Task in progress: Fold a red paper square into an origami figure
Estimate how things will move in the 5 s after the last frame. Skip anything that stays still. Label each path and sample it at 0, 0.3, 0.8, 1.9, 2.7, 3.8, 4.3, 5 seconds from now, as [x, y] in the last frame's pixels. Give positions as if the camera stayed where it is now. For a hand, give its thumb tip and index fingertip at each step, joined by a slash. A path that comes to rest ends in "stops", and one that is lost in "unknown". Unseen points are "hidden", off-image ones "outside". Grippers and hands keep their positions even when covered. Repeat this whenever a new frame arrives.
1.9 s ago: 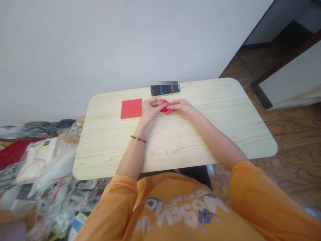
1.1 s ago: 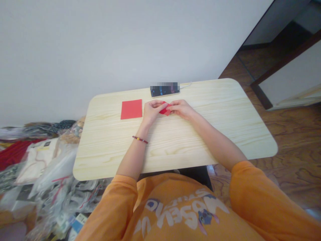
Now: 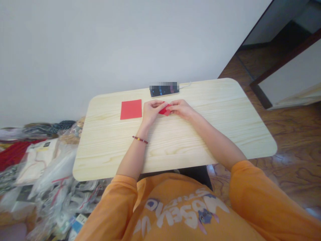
folded red origami paper: [165, 109] [164, 107] [164, 107] [164, 108] [164, 106] stops
left hand: [167, 103]/[165, 103] [167, 102]/[164, 102] [166, 102]/[163, 102] [166, 103]/[163, 102] [167, 105]/[164, 102] [164, 102]/[161, 100] [163, 101]/[158, 98] [163, 104]/[163, 98]
right hand: [164, 109]/[168, 108] [165, 108]/[167, 108] [165, 108]/[168, 108] [165, 109]/[169, 109] [165, 107]/[170, 108] [165, 104]/[167, 105] [167, 102]/[168, 101] [165, 110]/[164, 97]

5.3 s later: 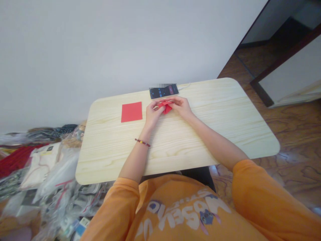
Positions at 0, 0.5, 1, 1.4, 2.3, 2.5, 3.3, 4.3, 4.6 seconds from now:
folded red origami paper: [166, 106] [168, 106] [168, 107] [169, 107] [171, 109] [170, 108] [170, 108] [170, 110] [171, 111]
left hand: [166, 106]/[165, 101] [164, 100]/[165, 103] [167, 103]/[165, 100] [168, 105]/[166, 103] [171, 110]/[171, 108] [170, 108]/[169, 106] [169, 108]/[167, 106] stops

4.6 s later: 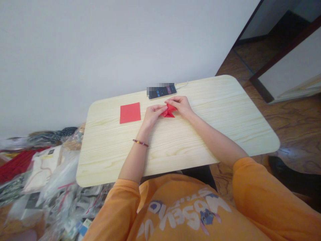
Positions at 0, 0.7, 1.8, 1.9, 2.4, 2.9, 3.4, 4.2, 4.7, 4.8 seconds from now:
left hand: [169, 107]/[167, 108] [166, 105]/[164, 106] [166, 106]/[165, 108] [165, 106]/[164, 107] [166, 106]/[165, 107] [166, 107]/[164, 107] [165, 106]/[163, 106] stops
right hand: [165, 101]/[166, 103] [164, 105]/[164, 103] [163, 113]/[164, 112] [163, 113]/[164, 112] [162, 113]/[163, 113] [162, 114]/[164, 114] [163, 114]/[164, 114] [164, 109]/[166, 110] [163, 106]/[167, 108] [163, 106]/[167, 108]

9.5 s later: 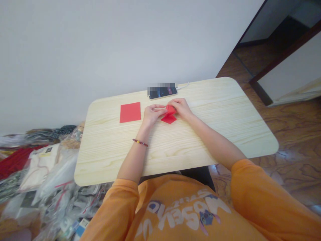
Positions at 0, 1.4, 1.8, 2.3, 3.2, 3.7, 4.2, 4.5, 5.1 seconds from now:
folded red origami paper: [169, 114] [167, 114] [168, 113] [168, 113] [167, 113] [167, 112] [166, 113] [167, 112] [166, 108]
left hand: [169, 110]/[164, 107] [169, 109]/[165, 108] [169, 109]/[165, 108] [169, 109]/[165, 108] [167, 109]/[165, 109] [166, 109]/[164, 109] [166, 108]/[164, 107] [164, 108]/[164, 107] [164, 103]/[160, 102]
right hand: [168, 103]/[169, 107] [164, 106]/[167, 106] [165, 100]/[170, 108] [164, 106]/[168, 107] [166, 106]/[167, 107] [168, 99]/[168, 104] [165, 104]/[167, 105] [165, 102]/[168, 104] [169, 99]/[168, 99]

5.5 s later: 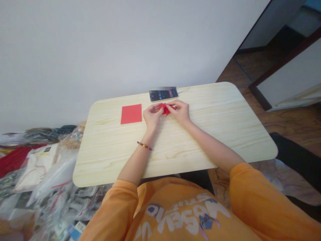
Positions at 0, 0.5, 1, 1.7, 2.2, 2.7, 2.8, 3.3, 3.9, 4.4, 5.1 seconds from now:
left hand: [165, 107]/[162, 104] [165, 107]/[163, 105] [166, 107]/[164, 105] [168, 107]/[163, 97] [169, 107]/[161, 96] [164, 104]/[157, 99] [163, 104]/[157, 101] [163, 104]/[159, 100] [164, 108]/[162, 104] [157, 106]/[159, 102] [164, 107]/[164, 102]

